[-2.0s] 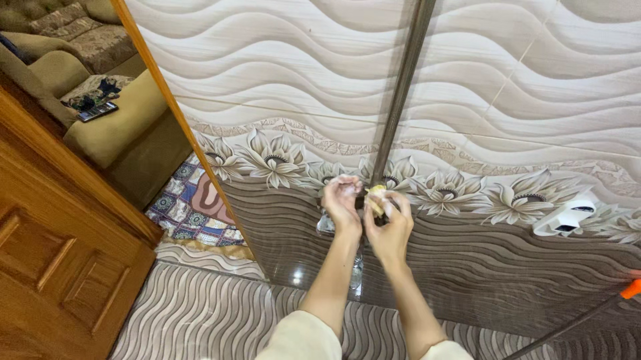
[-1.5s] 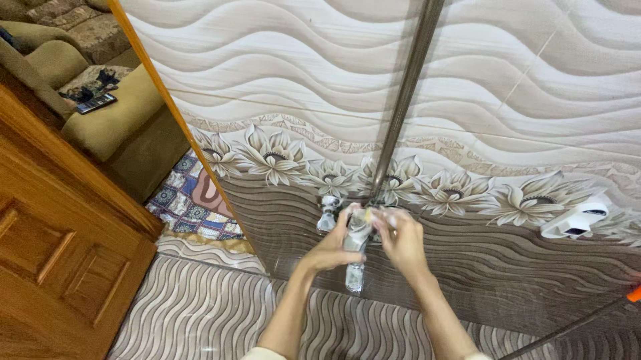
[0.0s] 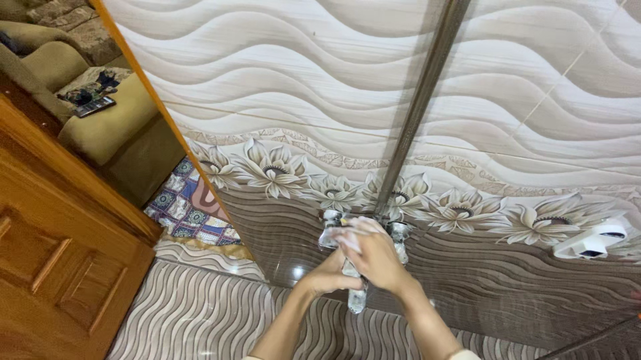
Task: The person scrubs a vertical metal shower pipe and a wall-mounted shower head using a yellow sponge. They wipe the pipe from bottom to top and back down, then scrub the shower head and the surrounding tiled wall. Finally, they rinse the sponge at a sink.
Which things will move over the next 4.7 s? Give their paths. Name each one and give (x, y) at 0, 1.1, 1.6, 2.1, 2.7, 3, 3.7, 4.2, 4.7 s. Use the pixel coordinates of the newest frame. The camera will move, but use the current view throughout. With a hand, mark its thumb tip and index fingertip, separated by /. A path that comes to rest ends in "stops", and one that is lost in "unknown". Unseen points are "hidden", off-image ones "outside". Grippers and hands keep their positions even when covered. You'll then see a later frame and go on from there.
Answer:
yellow sponge: (347, 223) (390, 217) (378, 216) (360, 237) (364, 244) (371, 244) (370, 247) (369, 256) (376, 273)
chrome faucet lever handle: (352, 262) (370, 240) (362, 237) (353, 225) stops
left hand: (358, 285)/(363, 243) (376, 262)/(368, 220) (356, 252)/(364, 232) (354, 253)/(355, 233) (312, 227)/(327, 212) (322, 198)/(341, 184) (318, 216)/(332, 203) (344, 254)/(344, 244) (355, 273)/(359, 248)
right hand: (344, 246)/(334, 237) (393, 219)/(381, 215) (385, 207)/(369, 210) (366, 203)/(347, 210) (365, 246)/(365, 239) (377, 246)/(375, 241) (377, 260)/(375, 251) (378, 275)/(369, 261) (371, 283)/(379, 276)

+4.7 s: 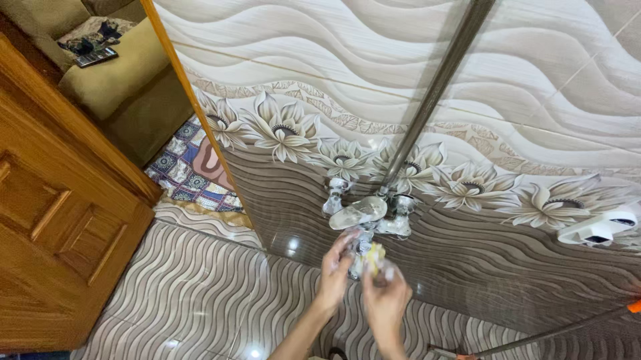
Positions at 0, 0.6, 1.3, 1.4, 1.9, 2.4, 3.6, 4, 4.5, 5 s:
yellow sponge: (374, 257) (351, 247) (362, 234) (374, 235) (385, 238) (380, 224) (361, 274) (354, 256) (347, 257) (356, 238)
left hand: (352, 256)/(358, 232) (340, 247)/(351, 232) (345, 261)/(350, 235) (348, 261)/(353, 234) (359, 250)/(357, 232) (356, 237)/(356, 225) (356, 274)/(348, 259) (348, 259)/(347, 252) (347, 268)/(344, 259) (352, 234)/(347, 230)
right hand: (369, 267)/(377, 260) (349, 268)/(349, 260) (368, 237)/(363, 238) (383, 237)/(376, 228) (384, 247)/(384, 244) (381, 232)/(385, 221) (361, 287)/(362, 280) (360, 283)/(358, 277) (344, 274)/(351, 270) (360, 271)/(360, 262)

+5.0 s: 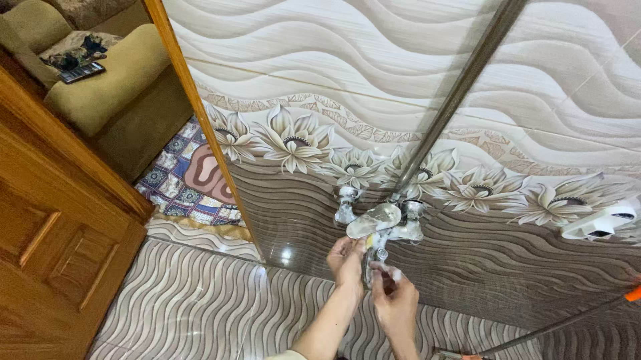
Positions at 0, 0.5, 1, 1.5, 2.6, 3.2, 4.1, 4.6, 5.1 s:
yellow sponge: (368, 242) (367, 242) (367, 244) (367, 255) (390, 249) (376, 245) (401, 230) (414, 232) (415, 240)
left hand: (363, 238)/(358, 235) (366, 242)/(362, 239) (366, 251)/(363, 243) (363, 258)/(360, 252) (371, 265)/(371, 246) (358, 260)/(359, 237) (389, 277)/(376, 244) (400, 256)/(400, 242) (400, 253)/(393, 240)
right hand: (377, 274)/(376, 265) (382, 274)/(378, 267) (392, 258)/(390, 251) (381, 264)/(381, 257) (384, 265)/(388, 256) (373, 256)/(379, 252) (392, 249)/(397, 242) (414, 255)/(413, 241) (418, 266)/(416, 251)

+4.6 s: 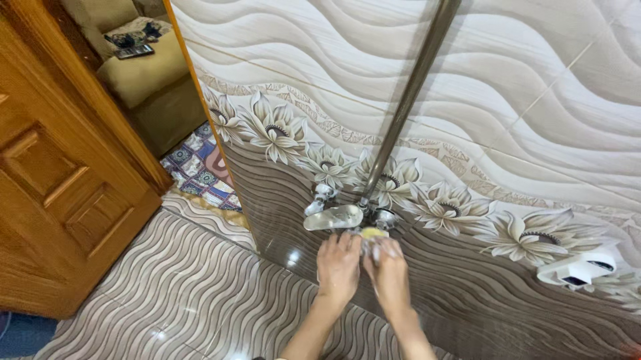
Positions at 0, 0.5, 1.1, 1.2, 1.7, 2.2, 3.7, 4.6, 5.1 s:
yellow sponge: (373, 235) (375, 245) (379, 239) (386, 245) (394, 252) (394, 254) (384, 228) (368, 236) (386, 220)
left hand: (354, 255)/(356, 241) (353, 252)/(348, 237) (354, 253)/(359, 237) (355, 252)/(360, 237) (369, 254)/(364, 239) (372, 254)/(365, 236) (366, 261)/(360, 245) (319, 225)/(317, 221) (322, 211)/(333, 221)
right hand: (368, 258)/(370, 244) (372, 270)/(373, 255) (371, 262)/(375, 252) (380, 267)/(387, 255) (397, 255)/(399, 247) (398, 260)/(402, 251) (380, 241)/(375, 236) (371, 265)/(361, 249) (390, 238)/(382, 227)

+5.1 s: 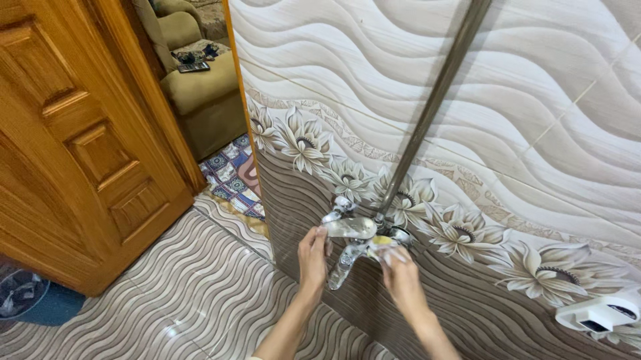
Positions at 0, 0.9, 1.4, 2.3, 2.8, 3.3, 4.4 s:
yellow sponge: (383, 244) (378, 223) (383, 220) (404, 171) (389, 220) (398, 190) (388, 187)
left hand: (321, 228)/(331, 239) (359, 218)/(363, 208) (367, 220)/(370, 211) (388, 176)/(390, 169) (377, 214)/(382, 209) (388, 188)/(385, 178) (381, 194)/(386, 170)
right hand: (385, 262)/(378, 250) (374, 230)/(377, 225) (379, 238)/(381, 230) (407, 188)/(415, 182) (392, 228)/(401, 223) (401, 202)/(410, 191) (393, 200)/(402, 184)

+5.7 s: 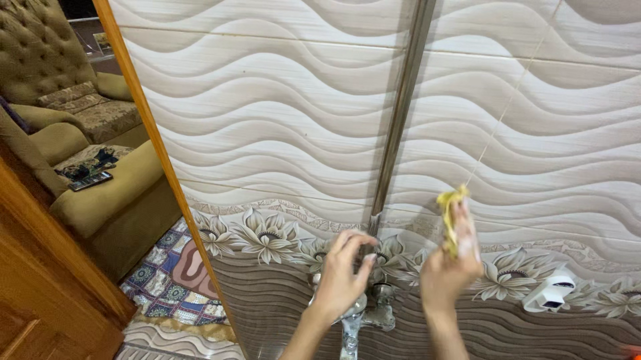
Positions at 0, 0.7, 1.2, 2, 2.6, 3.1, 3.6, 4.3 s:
yellow sponge: (453, 216) (418, 148) (443, 133) (437, 174) (439, 114) (442, 44) outside outside
left hand: (373, 256)/(374, 241) (411, 243)/(384, 190) (437, 220)/(406, 154) (454, 171)/(440, 117) (495, 170)/(471, 65) (523, 149)/(548, 29) (570, 102)/outside (623, 48)/outside
right hand: (447, 236)/(455, 204) (392, 185)/(401, 164) (411, 169)/(430, 138) (415, 197)/(415, 164) (442, 155)/(437, 123) (455, 112)/(462, 59) (479, 42)/outside outside

